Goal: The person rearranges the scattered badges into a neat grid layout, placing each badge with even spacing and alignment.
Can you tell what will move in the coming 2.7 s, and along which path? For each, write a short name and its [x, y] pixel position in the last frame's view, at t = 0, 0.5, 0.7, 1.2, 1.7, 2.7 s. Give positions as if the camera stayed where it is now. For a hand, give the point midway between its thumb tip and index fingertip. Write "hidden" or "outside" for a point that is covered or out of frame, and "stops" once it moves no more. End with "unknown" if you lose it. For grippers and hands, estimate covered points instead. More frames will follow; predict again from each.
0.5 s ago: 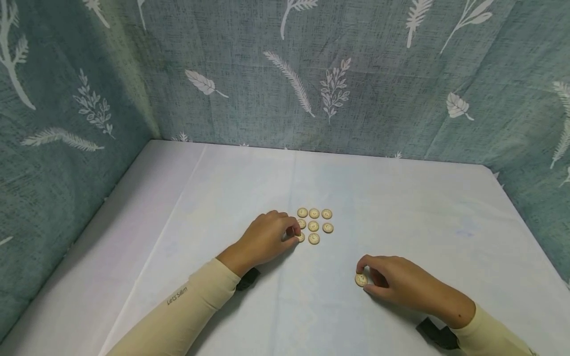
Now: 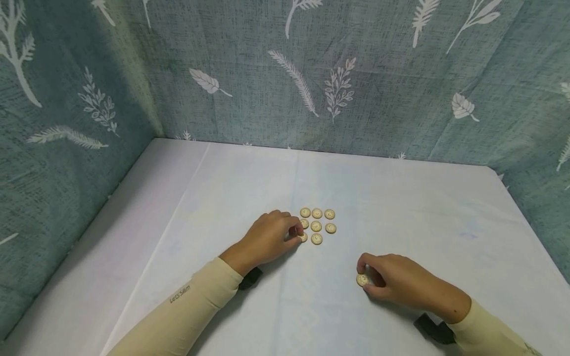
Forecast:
round cream badge: [362, 280] [353, 268] [350, 261] [339, 248] [331, 242] [333, 242]
right hand: [354, 279] [346, 267] [343, 262] [330, 248] [323, 242] [325, 242]

